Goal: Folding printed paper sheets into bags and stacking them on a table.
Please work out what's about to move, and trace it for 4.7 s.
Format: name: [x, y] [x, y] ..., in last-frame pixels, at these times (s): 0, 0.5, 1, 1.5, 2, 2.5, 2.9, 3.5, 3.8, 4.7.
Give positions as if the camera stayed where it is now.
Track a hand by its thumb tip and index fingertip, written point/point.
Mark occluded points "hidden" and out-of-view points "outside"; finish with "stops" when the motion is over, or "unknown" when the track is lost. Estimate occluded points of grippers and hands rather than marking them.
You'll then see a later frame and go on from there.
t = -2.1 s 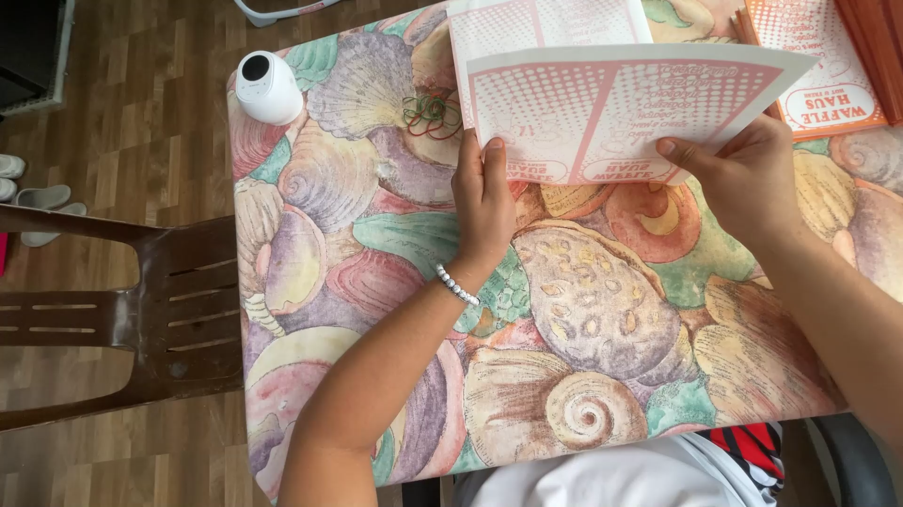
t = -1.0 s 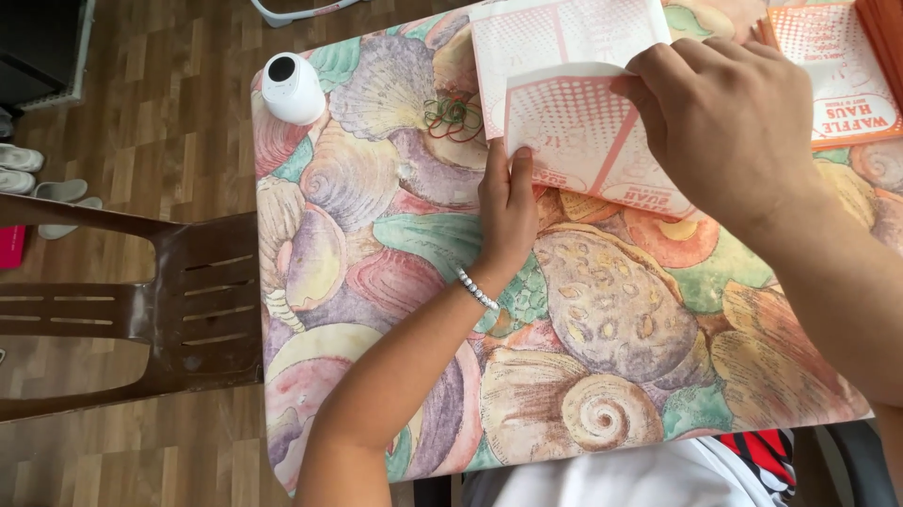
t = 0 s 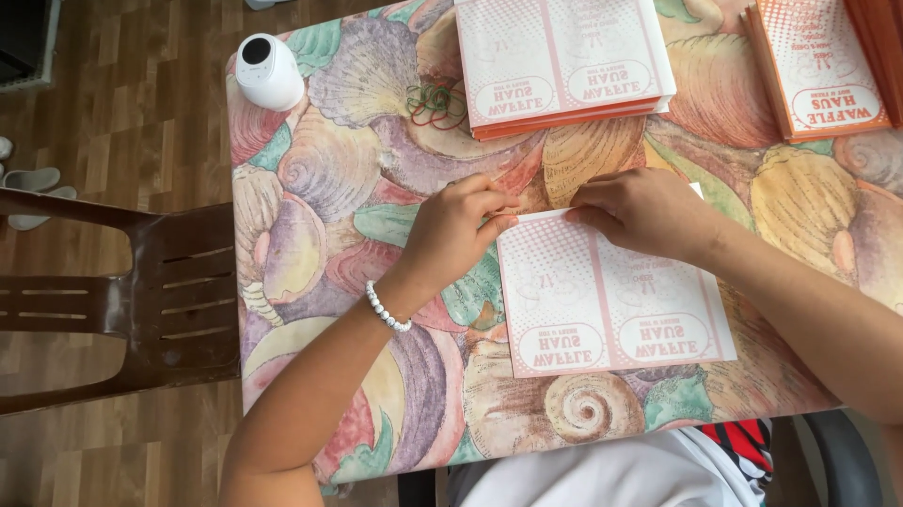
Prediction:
left hand: [514, 217]/[517, 207] [502, 215]/[508, 213] [511, 210]/[505, 215] [507, 212]/[522, 207] [504, 220]/[496, 241] [505, 214]/[498, 238] [508, 214]/[499, 234] [521, 253]/[538, 218] [530, 256]/[540, 214] [543, 248]/[549, 230]
right hand: [575, 209]/[577, 209] [577, 213]/[575, 203] [583, 204]/[574, 205] [598, 222]/[562, 209] [588, 231]/[575, 220] [591, 232]/[550, 215] [592, 227]/[540, 216] [584, 225]/[574, 219] [599, 222]/[589, 219] [634, 224]/[602, 212]

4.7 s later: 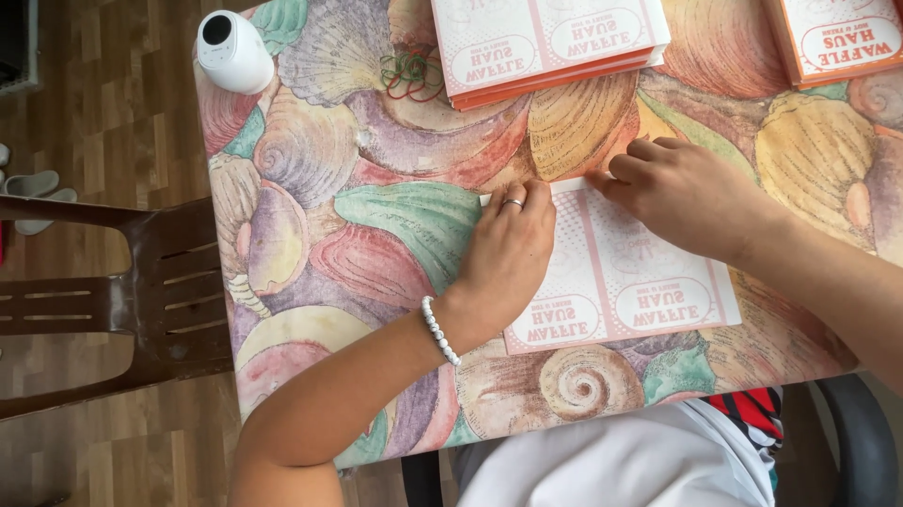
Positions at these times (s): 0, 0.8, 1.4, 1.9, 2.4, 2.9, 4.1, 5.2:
printed Waffle Haus paper sheet: [602, 259] [605, 252] [602, 254] [598, 257] [595, 256] [600, 257] [621, 242] [650, 175]
left hand: [532, 221]/[539, 200] [558, 207]/[580, 174] [558, 208]/[592, 172] [557, 212]/[574, 180] [524, 200]/[537, 200] [608, 208]/[593, 164] [623, 181]/[619, 173] [560, 183]/[556, 189]
right hand: [631, 189]/[595, 178] [666, 185]/[628, 169] [703, 183]/[675, 164] [633, 192]/[619, 185] [599, 203]/[587, 195] [693, 165]/[682, 179] [810, 94]/[791, 60] [657, 121]/[691, 16]

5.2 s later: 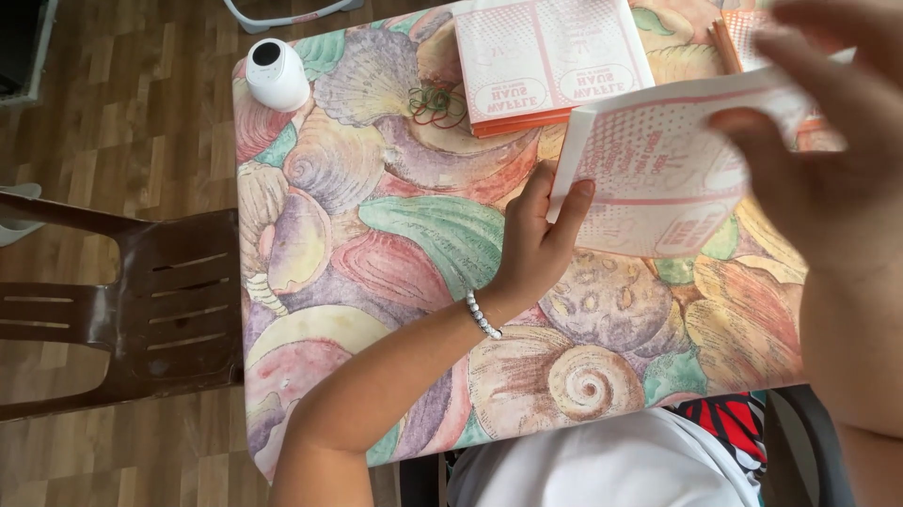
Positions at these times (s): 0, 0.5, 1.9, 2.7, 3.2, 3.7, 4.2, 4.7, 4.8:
printed Waffle Haus paper sheet: [660, 180] [659, 219] [599, 260] [598, 265] [600, 260] [598, 265] [605, 266] stops
left hand: [586, 185]/[579, 193] [590, 225]/[579, 218] [514, 231]/[506, 191] [513, 231]/[506, 195] [513, 232]/[508, 193] [517, 233]/[508, 193] [522, 223]/[541, 184] [525, 216]/[542, 188] [528, 217]/[548, 187]
right hand: [682, 119]/[704, 48] [585, 99]/[588, 108] [519, 191]/[519, 191] [546, 201]/[552, 211] [541, 197]/[541, 202] [604, 196]/[587, 194] [632, 186]/[599, 186] [630, 200]/[604, 192] [632, 199]/[604, 193]

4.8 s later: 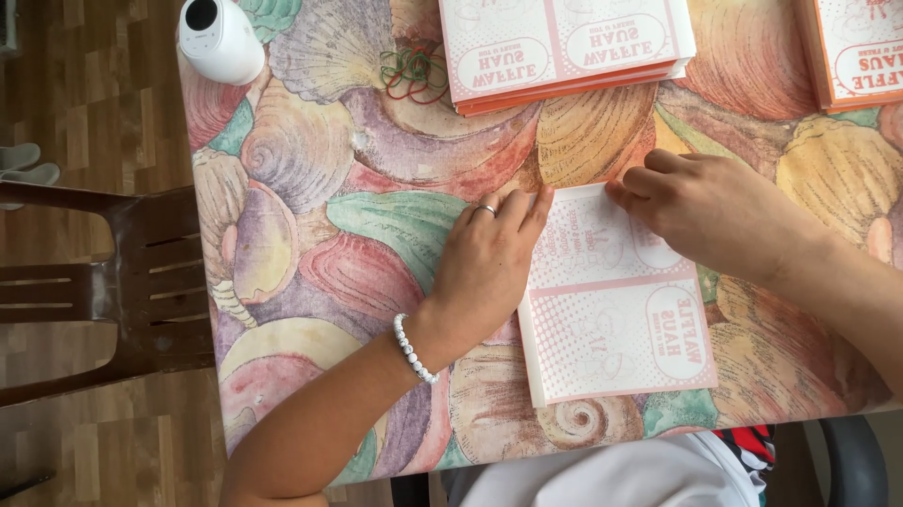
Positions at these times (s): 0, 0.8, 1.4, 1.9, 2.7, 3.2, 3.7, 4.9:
printed Waffle Haus paper sheet: [614, 286] [617, 284] [618, 284] [616, 288] [617, 287] [613, 252] [651, 185] [629, 250]
left hand: [520, 229]/[546, 191] [530, 237]/[543, 185] [530, 228]/[566, 186] [534, 233]/[560, 191] [541, 205]/[532, 198] [538, 171]/[526, 174] [547, 195]/[557, 182] [554, 192]/[569, 172]
right hand: [653, 200]/[619, 190] [649, 202]/[600, 187] [653, 197]/[611, 185] [711, 168]/[686, 169] [688, 175]/[668, 163] [644, 216]/[637, 187] [699, 180]/[704, 138] [705, 157]/[664, 156]

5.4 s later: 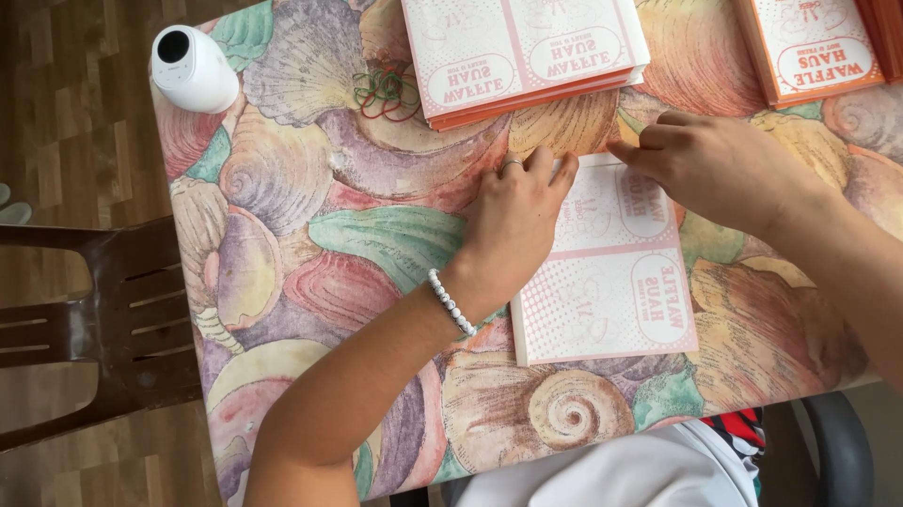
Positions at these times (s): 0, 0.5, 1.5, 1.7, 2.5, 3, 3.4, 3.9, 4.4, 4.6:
printed Waffle Haus paper sheet: [600, 252] [600, 251] [619, 222] [643, 157] [659, 195] [615, 194] [606, 201] [659, 185] [644, 202] [643, 206]
left hand: [539, 197]/[566, 159] [539, 197]/[573, 156] [551, 158]/[539, 155] [550, 141]/[515, 97] [535, 151]/[530, 130] [530, 125]/[528, 111] [597, 181]/[564, 112] [583, 181]/[585, 152] [578, 180]/[583, 147] [583, 191]/[593, 173]
right hand: [658, 169]/[612, 151] [689, 168]/[666, 162] [687, 200]/[661, 144] [691, 148]/[693, 119] [734, 146]/[722, 144] [759, 205]/[735, 69] [599, 189]/[603, 106] [643, 182]/[674, 107] [657, 219]/[673, 98] [665, 187]/[679, 143]

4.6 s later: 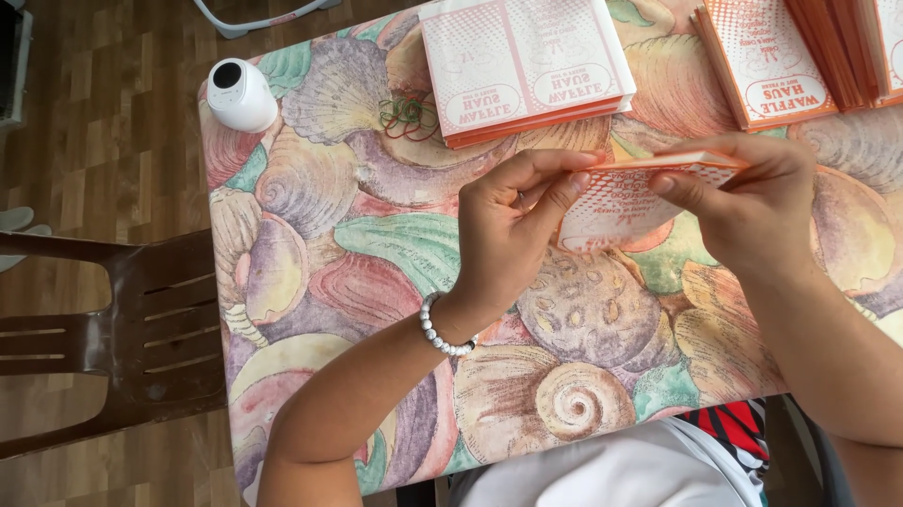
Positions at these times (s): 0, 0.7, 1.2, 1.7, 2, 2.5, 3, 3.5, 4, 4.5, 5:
printed Waffle Haus paper sheet: [632, 197] [616, 216] [622, 211] [622, 211] [627, 220] [619, 220] [647, 212] stops
left hand: [583, 179]/[590, 164] [575, 173]/[580, 155] [568, 167]/[571, 159] [572, 170]/[571, 147] [579, 177]/[580, 167] [552, 169]/[555, 161] [557, 190]/[558, 184] [589, 248]/[605, 206] [588, 253]/[605, 207] [589, 254]/[604, 209] [592, 254]/[623, 210]
right hand: [651, 186]/[661, 150] [676, 180]/[686, 151] [694, 171]/[705, 142] [700, 176]/[721, 145] [711, 174]/[729, 148] [592, 187]/[618, 150] [600, 245]/[612, 245] [643, 271]/[624, 264] [675, 258]/[659, 253] [679, 198]/[661, 182] [687, 277]/[658, 251]

